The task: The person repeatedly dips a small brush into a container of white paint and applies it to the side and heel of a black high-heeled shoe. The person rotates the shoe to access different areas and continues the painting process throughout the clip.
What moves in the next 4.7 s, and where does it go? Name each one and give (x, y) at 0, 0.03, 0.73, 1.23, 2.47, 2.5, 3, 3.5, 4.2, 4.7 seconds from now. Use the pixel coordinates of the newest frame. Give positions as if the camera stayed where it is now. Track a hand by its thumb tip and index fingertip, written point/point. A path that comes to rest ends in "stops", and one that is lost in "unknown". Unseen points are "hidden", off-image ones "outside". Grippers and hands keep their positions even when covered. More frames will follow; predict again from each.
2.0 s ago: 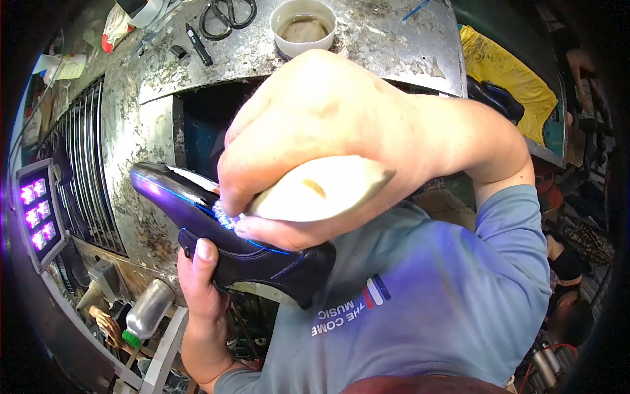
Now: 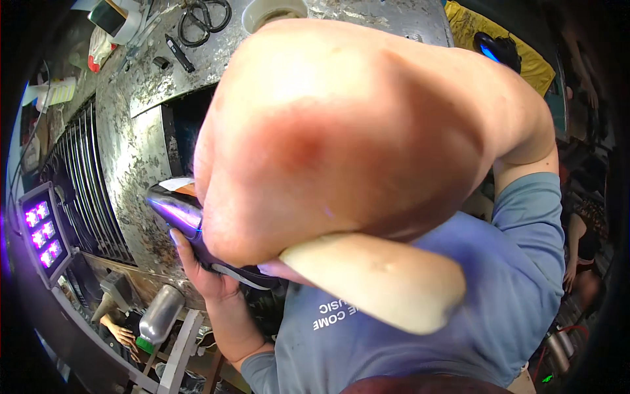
small paintbrush with cream handle: (340, 268) (340, 269) (408, 295) outside (227, 225) (225, 228) (232, 207) (255, 209) (274, 198) (282, 195)
black leather shoe: (202, 227) (200, 227) (196, 234) (217, 229) hidden hidden (200, 270) (202, 275) (225, 257) (256, 242)
left hand: (168, 244)/(191, 206) (169, 243)/(192, 205) (195, 226)/(220, 186) (229, 218)/(262, 180) (230, 219)/(245, 186) (230, 220)/(245, 187) (250, 200)/(271, 178) (268, 191)/(283, 181) (270, 195)/(284, 188) (271, 196)/(291, 190)
right hand: (298, 239)/(273, 215) (297, 239)/(272, 215) (314, 248)/(281, 225) (287, 1)/outside (218, 252)/(203, 218) (214, 252)/(199, 221) (221, 236)/(205, 209) (227, 247)/(204, 215) (258, 249)/(231, 239) (263, 253)/(243, 233)

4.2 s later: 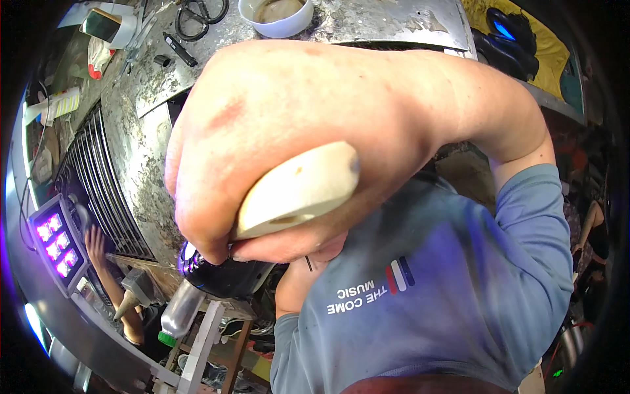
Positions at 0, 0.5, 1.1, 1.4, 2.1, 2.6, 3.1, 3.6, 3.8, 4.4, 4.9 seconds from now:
small paintbrush with cream handle: (281, 199) (289, 195) (273, 175) (272, 146) (282, 65) (293, 70) (276, 64) (287, 51) (418, 6) (491, 5) hidden
black leather shoe: (224, 274) (240, 268) (252, 258) (259, 243) (217, 237) (144, 217) (102, 184) (96, 170) (95, 165) (93, 172) (93, 172)
black leather shoe: (512, 30) (512, 30) (512, 30) (512, 30) (512, 30) (512, 30) (512, 30) (512, 30) (512, 30) (521, 53) hidden
left hand: (284, 187)/(298, 180) (285, 188)/(304, 182) (279, 207)/(290, 190) (279, 212)/(292, 193) (206, 225)/(228, 194) (154, 232)/(141, 218) (95, 184)/(89, 196) (96, 173)/(82, 186) (110, 177)/(97, 181) (185, 203)/(169, 197) (249, 159)/(219, 129)
right hand: (266, 254)/(237, 245) (271, 259)/(248, 239) (277, 236)/(245, 220) (278, 207)/(246, 188) (273, 109)/(241, 90) (291, 97)/(270, 77) (275, 84)/(254, 68) (264, 82)/(245, 62) (377, 3)/outside (490, 14)/(487, 5) unknown

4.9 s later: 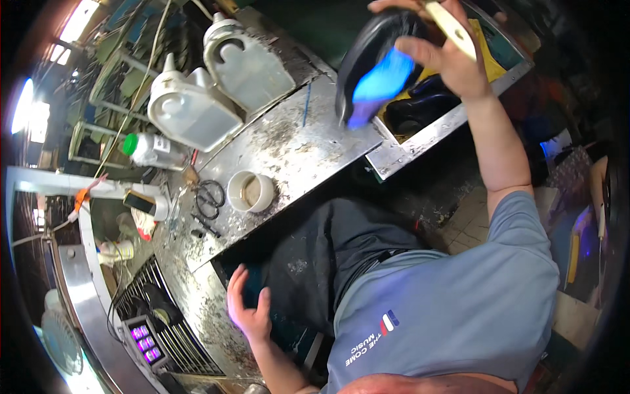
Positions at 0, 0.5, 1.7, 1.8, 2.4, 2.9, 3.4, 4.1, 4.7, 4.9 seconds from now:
small paintbrush with cream handle: (440, 17) (218, 246) (240, 176) (249, 182) (259, 247) (248, 281) (258, 284) (276, 290) (281, 303) (258, 296)
black leather shoe: (382, 67) (279, 301) (266, 340) (271, 342) (272, 338) (271, 338) (269, 333) (264, 334) (242, 333) (238, 331)
left hand: (267, 288)/(246, 274) (272, 320)/(272, 257) (286, 330)/(252, 329) (280, 326)/(248, 332) (256, 344)/(245, 340) (253, 346)/(248, 340) (243, 335)/(236, 327) (263, 337)/(228, 321) (284, 336)/(259, 324) (293, 343)/(258, 328)
right hand: (400, 44)/outside (224, 281)/(203, 251) (231, 191)/(230, 177) (244, 190)/(242, 179) (261, 269)/(249, 257) (249, 309)/(246, 302) (259, 316)/(258, 304) (266, 314)/(262, 303) (267, 318)/(262, 308) (250, 319)/(245, 308)

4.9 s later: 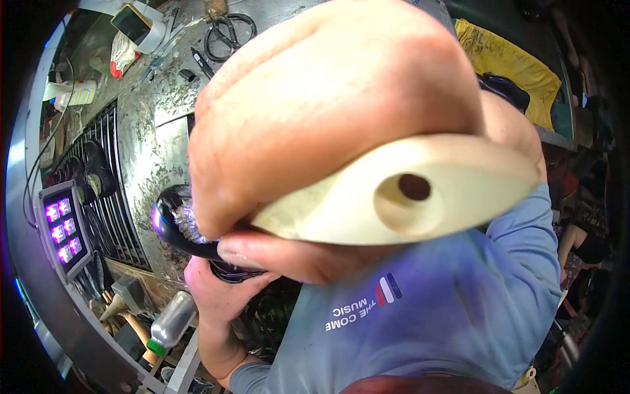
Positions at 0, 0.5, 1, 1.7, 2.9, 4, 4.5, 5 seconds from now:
small paintbrush with cream handle: (354, 197) (307, 203) (301, 208) (320, 17) (290, 176) (325, 244) (334, 248) (397, 282)
black leather shoe: (195, 231) (238, 241) (246, 244) (256, 249) (253, 247) (230, 238) (228, 243) (216, 234)
left hand: (272, 270)/(229, 234) (259, 276)/(231, 227) (223, 261)/(241, 218) (212, 261)/(226, 230) (219, 260)/(230, 226) (208, 250)/(215, 227) (195, 254)/(211, 228) (187, 252)/(211, 212)
right hand: (310, 246)/(303, 216) (257, 243)/(253, 213) (259, 229)/(255, 220) (309, 30)/(306, 16) (256, 223)/(242, 197) (316, 248)/(299, 229) (319, 244)/(302, 225) (330, 235)/(314, 214)

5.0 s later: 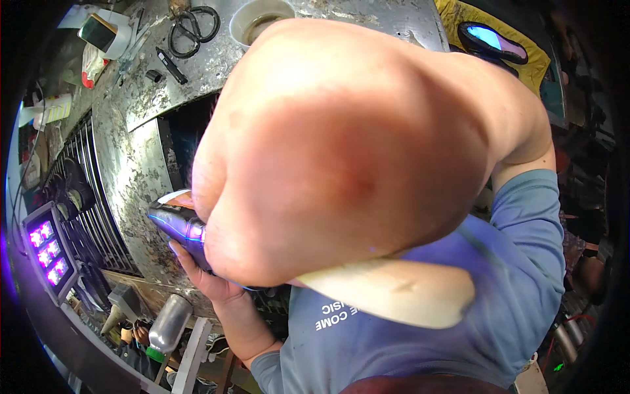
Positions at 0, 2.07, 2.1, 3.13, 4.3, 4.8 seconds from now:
small paintbrush with cream handle: (369, 289) (245, 161) (247, 172) (247, 211) (256, 164) (278, 85)
black leather shoe: (194, 234) (206, 248) (207, 254) (204, 281) (233, 253) (202, 255)
left hand: (168, 256)/(187, 213) (238, 219)/(261, 187) (238, 220)/(261, 187) (256, 208)/(271, 190) (256, 239)/(265, 223) (211, 251)/(235, 225)
right hand: (292, 238)/(271, 217) (211, 215)/(181, 193) (212, 226)/(182, 203) (236, 266)/(214, 248) (250, 214)/(231, 205) (262, 130)/(241, 113)

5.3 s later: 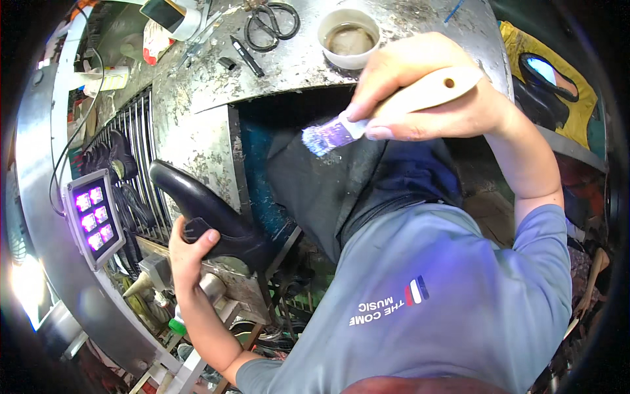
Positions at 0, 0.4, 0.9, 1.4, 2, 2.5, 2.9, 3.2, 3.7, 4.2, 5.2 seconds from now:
small paintbrush with cream handle: (389, 108) (388, 101) (376, 68) (537, 57) (564, 61) (537, 42) (285, 140) (369, 3) (352, 4) (370, 23) (365, 178)
black leather shoe: (212, 219) (139, 179) (136, 146) stops
black leather shoe: (548, 78) (548, 78) (548, 78) (548, 78) (545, 63) (478, 71) (271, 215) (296, 230) (298, 236) (293, 268) (297, 248)
left hand: (215, 233)/(199, 213) (138, 179)/(129, 190) (135, 148)/(123, 155) (168, 192)/(153, 190) (225, 223)/(205, 214) (379, 189)/(310, 116) (325, 223)/(288, 181) (278, 260)/(287, 203) (274, 275)/(283, 204) (303, 229)/(264, 233) (264, 250)/(264, 245)
right hand: (385, 142)/(364, 116) (389, 125)/(370, 100) (354, 88)/(343, 69) (529, 55)/(535, 41) (545, 81)/(557, 58) (496, 150)/(520, 20) (307, 227)/(260, 127) (336, 16)/(353, 12) (333, 13)/(336, 1) (354, 33)/(354, 23) (343, 243)/(344, 215)

